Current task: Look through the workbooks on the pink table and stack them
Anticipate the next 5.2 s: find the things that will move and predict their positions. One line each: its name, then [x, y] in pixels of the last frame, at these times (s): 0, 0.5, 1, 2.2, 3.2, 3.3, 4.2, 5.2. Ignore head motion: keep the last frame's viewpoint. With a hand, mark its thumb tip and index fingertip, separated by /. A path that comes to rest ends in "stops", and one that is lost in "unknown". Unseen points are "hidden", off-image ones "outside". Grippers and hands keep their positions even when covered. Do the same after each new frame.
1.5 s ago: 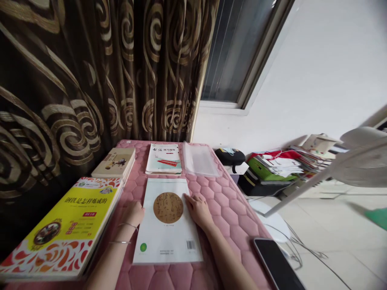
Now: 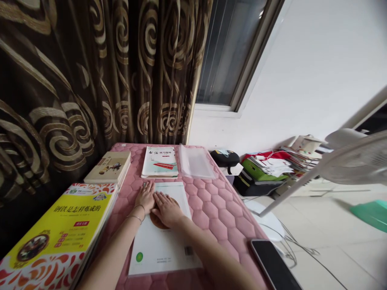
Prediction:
left hand: [154, 193]/[154, 184] [156, 191]/[153, 183] [159, 231]/[158, 212] [167, 242]/[170, 222] [157, 254]/[162, 228] [164, 237]/[165, 217] [165, 220]/[165, 203] [151, 245]/[154, 226]
right hand: [154, 208]/[153, 194] [172, 190]/[175, 181] [174, 191]/[175, 181] [177, 241]/[176, 222] [173, 191]/[174, 182] [173, 192]/[173, 182] [173, 191]/[173, 182] [178, 241]/[178, 221]

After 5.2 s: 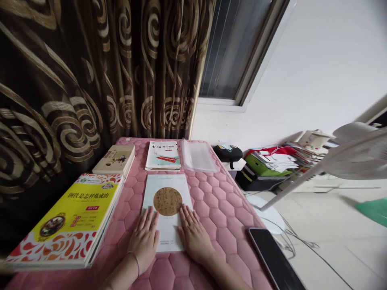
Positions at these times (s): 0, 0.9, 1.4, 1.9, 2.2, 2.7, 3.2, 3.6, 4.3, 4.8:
white and teal calligraphy workbook: [168, 208] [168, 206] [168, 197] [176, 208] [177, 208] [172, 201] [172, 201] [172, 201] [168, 186] [168, 186]
left hand: [155, 229]/[158, 213] [151, 207]/[149, 209] [188, 203]/[188, 204] [206, 218]/[202, 214] [162, 199]/[161, 198] [147, 193]/[147, 187] [147, 193]/[147, 188] [146, 189]/[147, 188] [148, 174]/[146, 174] [149, 182]/[150, 177]
right hand: [179, 226]/[180, 209] [173, 219]/[170, 203] unknown

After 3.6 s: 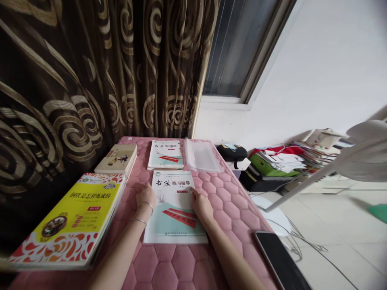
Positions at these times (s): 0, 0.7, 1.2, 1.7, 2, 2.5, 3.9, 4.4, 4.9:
white and teal calligraphy workbook: [174, 202] [170, 187] stops
left hand: [148, 190]/[148, 188] [150, 174]/[148, 174] [151, 182]/[152, 177] [162, 201]/[166, 190] [162, 202]/[166, 191] [148, 207]/[145, 198] [159, 216]/[163, 218] [145, 217]/[152, 215] [148, 219]/[152, 216]
right hand: [194, 194]/[191, 188] [189, 178]/[186, 174] [189, 180]/[186, 177] [188, 182]/[186, 180] [196, 201]/[190, 197] [199, 220]/[194, 212] [166, 220]/[166, 219] [198, 218]/[193, 216] [197, 217]/[191, 216]

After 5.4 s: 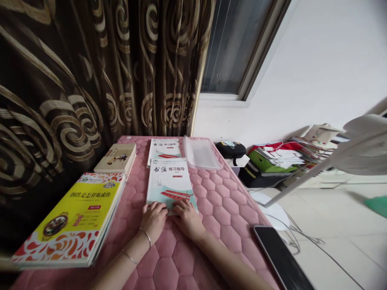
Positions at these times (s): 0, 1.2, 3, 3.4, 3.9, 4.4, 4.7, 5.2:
white and teal calligraphy workbook: [171, 183] [171, 183] [175, 211] [174, 196] [174, 195] [174, 188] stops
left hand: [164, 213]/[169, 215] [166, 215]/[170, 216] [144, 192]/[148, 189] [147, 178]/[146, 172] [144, 219]/[144, 206] [147, 209]/[147, 199] [160, 211]/[161, 203] [163, 209]/[167, 208]
right hand: [171, 217]/[171, 212] [173, 217]/[172, 212] [204, 192]/[203, 192] [204, 191]/[204, 190] [206, 194]/[205, 193] [206, 188]/[204, 188] [187, 204]/[186, 201] [181, 209]/[180, 206]

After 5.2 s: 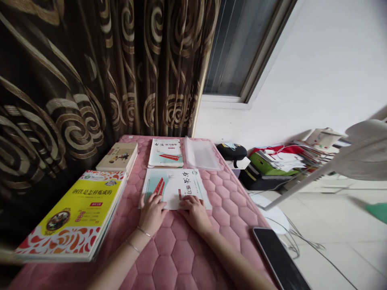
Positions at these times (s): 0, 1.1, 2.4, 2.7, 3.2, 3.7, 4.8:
white and teal calligraphy workbook: [174, 188] [174, 188] [174, 188] [174, 188] [174, 188] [173, 187] [167, 215]
left hand: [164, 208]/[167, 207] [135, 208]/[142, 207] [138, 208]/[143, 205] [136, 208]/[142, 205] [157, 207]/[161, 204] [169, 206]/[172, 205] [135, 213]/[145, 209]
right hand: [181, 209]/[180, 206] [213, 208]/[206, 207] [211, 208]/[207, 205] [212, 207]/[207, 204] [197, 207]/[196, 201] [177, 194]/[178, 193] unknown

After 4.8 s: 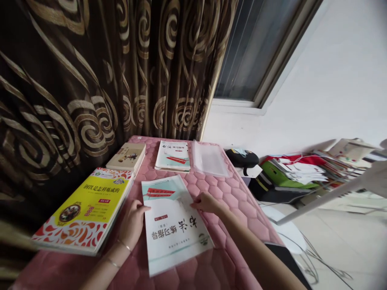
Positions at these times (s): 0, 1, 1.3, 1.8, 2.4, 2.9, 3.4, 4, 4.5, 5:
white and teal calligraphy workbook: [172, 217] [176, 183] stops
left hand: [140, 212]/[150, 209] [157, 176]/[153, 175] [157, 179]/[154, 178] [156, 178]/[156, 179] [173, 205]/[179, 200] [168, 207]/[173, 208] [168, 212]/[173, 210] [150, 209]/[156, 207] [171, 212]/[174, 210] [164, 211]/[168, 210]

